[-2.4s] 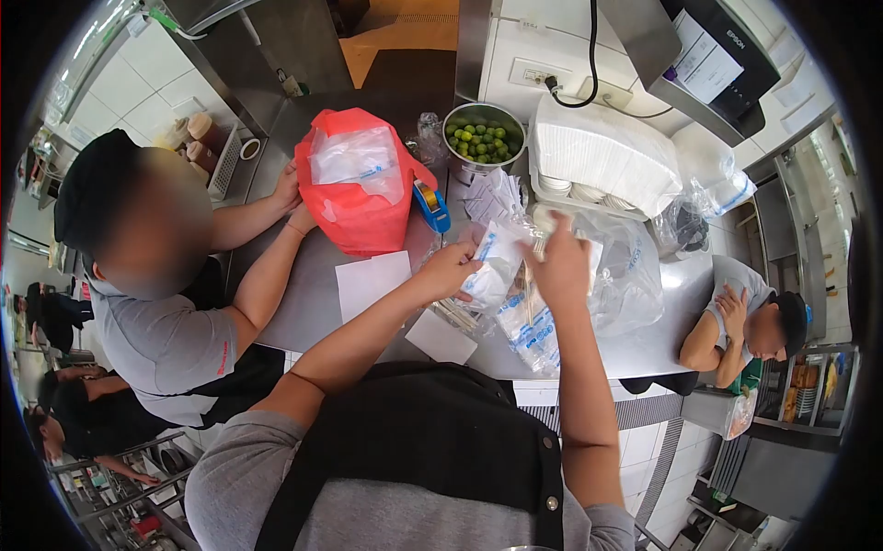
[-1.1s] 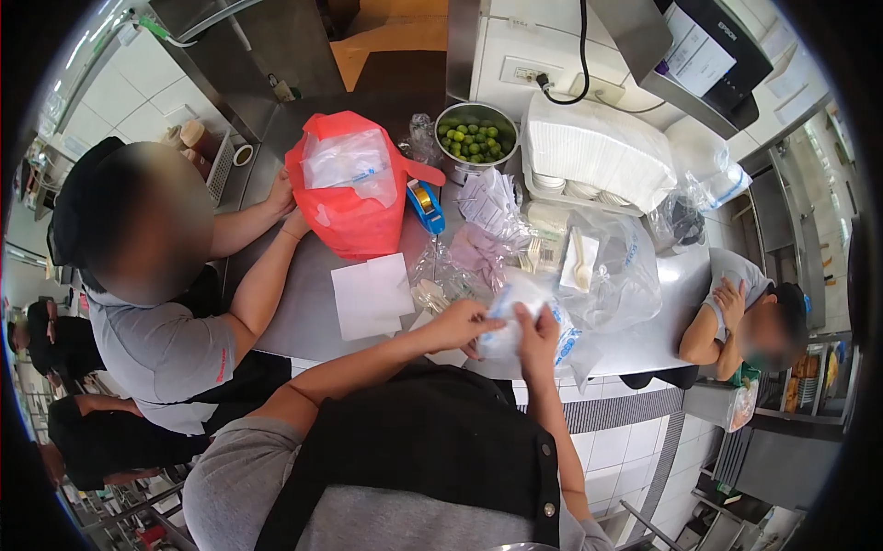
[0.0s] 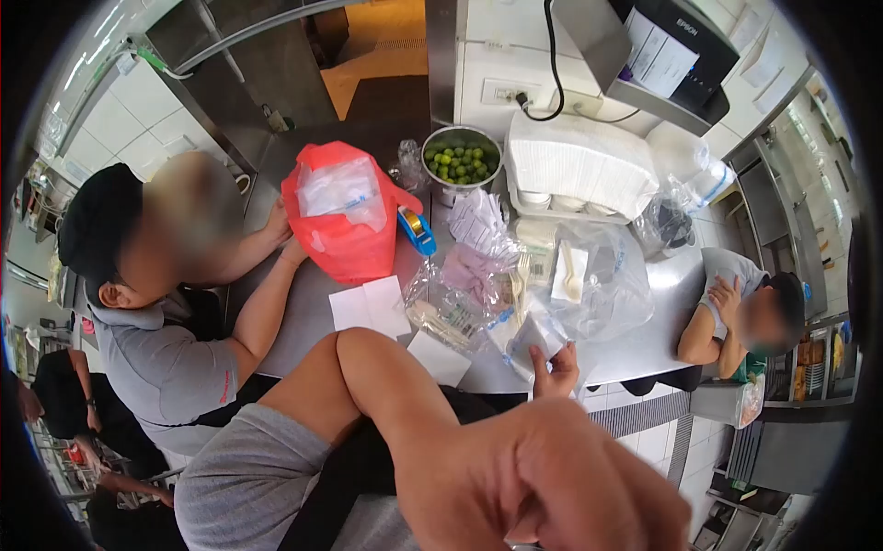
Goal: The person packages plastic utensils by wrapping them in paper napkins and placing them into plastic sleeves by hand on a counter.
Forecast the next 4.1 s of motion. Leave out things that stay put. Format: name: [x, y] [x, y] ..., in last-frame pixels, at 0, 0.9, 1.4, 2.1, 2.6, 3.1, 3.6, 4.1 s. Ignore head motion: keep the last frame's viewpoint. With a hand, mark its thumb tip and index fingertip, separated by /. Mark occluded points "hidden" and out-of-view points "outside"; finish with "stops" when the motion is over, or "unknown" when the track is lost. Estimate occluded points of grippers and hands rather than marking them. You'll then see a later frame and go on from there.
filled plastic sleeve with napkin and utensils: [537, 344] [543, 319] [528, 303] [524, 279] [620, 222] [509, 327] [390, 228] [339, 189]
right hand: [533, 349]/[541, 342] [538, 335]/[546, 326] [535, 313]/[535, 300] [546, 271]/[554, 252] [649, 226]/[653, 217] [511, 316]/[516, 319] [467, 293]/[464, 256] [495, 317]/[489, 298]

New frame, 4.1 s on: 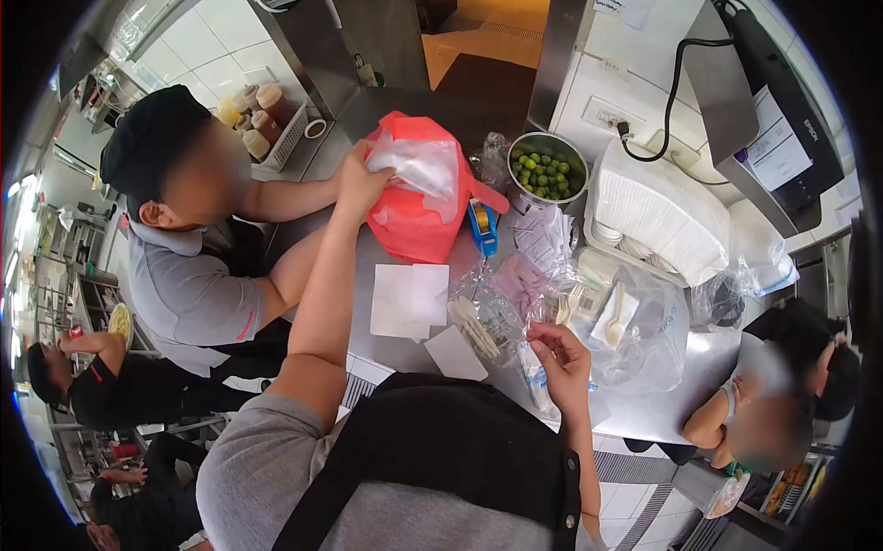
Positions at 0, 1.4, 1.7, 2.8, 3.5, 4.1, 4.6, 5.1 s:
cream plastic spoon: hidden hidden hidden hidden hidden hidden [484, 344] [552, 352]
left hand: [393, 169]/[381, 147] outside/[231, 497] outside [512, 375]/[552, 332] [538, 368]/[555, 318] [476, 249]/[490, 274] [474, 329]/[468, 310] [479, 319]/[473, 304]
right hand: [534, 345]/[535, 325] [501, 353]/[504, 350] [507, 355]/[510, 350] [573, 356]/[570, 349] [565, 397]/[573, 396] [511, 342]/[513, 341] [505, 356]/[511, 355] [574, 389]/[582, 391]

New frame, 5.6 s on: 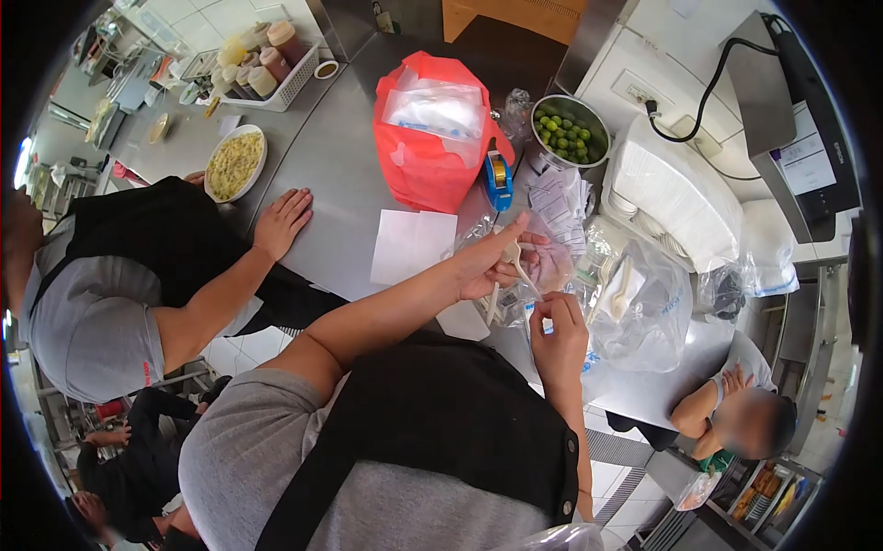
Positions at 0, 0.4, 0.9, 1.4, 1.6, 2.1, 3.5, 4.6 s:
cream plastic spoon: [521, 270] [521, 270] [463, 241] [439, 241] [430, 242] [409, 242] [513, 314] [496, 262]
cream plastic fork: [494, 296] [496, 292] [457, 229] [434, 240] [425, 244] [405, 253] hidden [491, 259]
white paper napkin: [433, 242] [433, 242] [433, 242] [433, 242] [435, 251] [464, 262] [463, 312] [463, 312]
clear plastic sleeve with blue print: hidden hidden hidden hidden hidden [569, 341] [574, 364] [553, 221]
left hand: [520, 213]/[542, 247] [525, 223]/[545, 252] [485, 192]/[477, 210] [420, 236]/[406, 228] [433, 225]/[417, 211] [443, 256]/[436, 243] [514, 341]/[525, 319] [535, 223]/[532, 218]
right hand: [541, 309]/[548, 307] [539, 308]/[541, 292] [515, 300]/[513, 288] [427, 294]/[421, 269] [458, 278]/[458, 253] [454, 277]/[464, 259] [593, 386]/[597, 398] [543, 311]/[578, 249]

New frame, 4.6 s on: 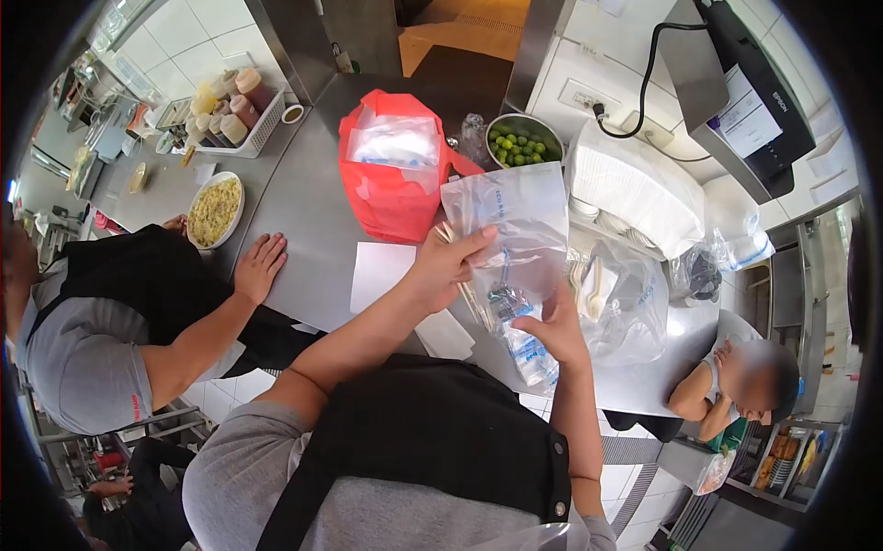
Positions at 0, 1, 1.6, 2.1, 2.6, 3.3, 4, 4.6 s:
cream plastic spoon: [461, 275] [427, 276] [459, 270] [453, 251] [435, 258] hidden hidden hidden
cream plastic fork: [455, 273] hidden hidden [449, 254] [428, 264] hidden hidden hidden
white paper napkin: [439, 333] [439, 333] [439, 333] [439, 333] [447, 320] [536, 354] [563, 301] [525, 285]
clear plastic sleeve with blue print: [510, 231] [498, 269] [504, 277] [515, 260] [488, 230] [502, 286] [533, 273] [541, 294]
left hand: [492, 234]/[489, 230] [453, 284]/[448, 260] [480, 285]/[471, 282] [487, 239]/[483, 235] [450, 234]/[455, 228] [520, 337]/[554, 315] [533, 326]/[551, 304] [556, 377]/[579, 364]
right hand: [512, 315]/[539, 253] [529, 303]/[529, 303] [509, 312]/[529, 311] [456, 339]/[468, 325] [465, 336]/[475, 332] [554, 342]/[551, 320] [551, 333]/[562, 315] [537, 303]/[549, 273]

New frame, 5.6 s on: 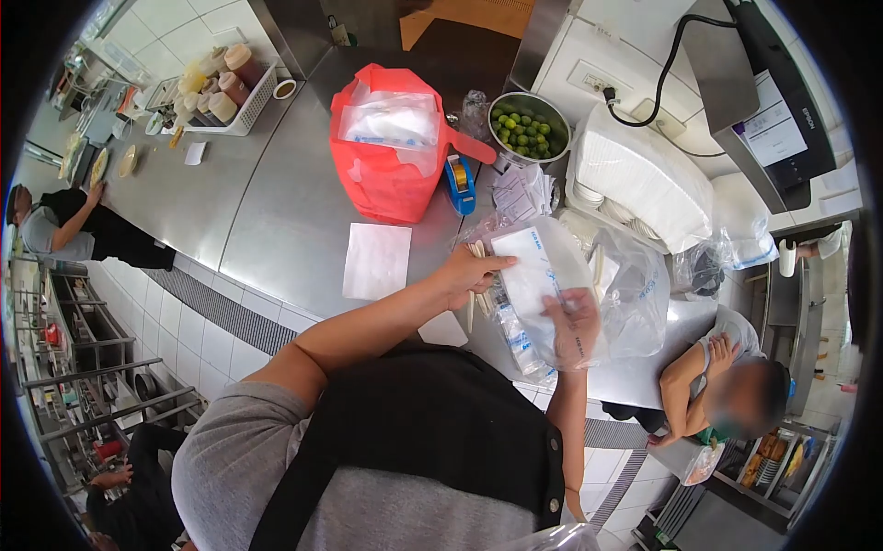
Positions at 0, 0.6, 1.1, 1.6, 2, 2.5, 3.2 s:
cream plastic spoon: [481, 280] [436, 270] [433, 284] [447, 297] [457, 306] [468, 317] [599, 310]
cream plastic fork: [472, 289] [435, 280] [430, 287] [449, 292] [463, 295] [479, 299] [554, 281]
white paper napkin: [524, 270] [477, 248] [466, 255] [459, 254] stops
clear plastic sleeve with blue print: [542, 285] [505, 252] [488, 251] stops
left hand: [513, 262]/[506, 259] [465, 241]/[451, 244] [446, 238]/[448, 240] unknown
right hand: [546, 302]/[556, 292] [572, 303]/[597, 270] [481, 320]/[481, 296] unknown

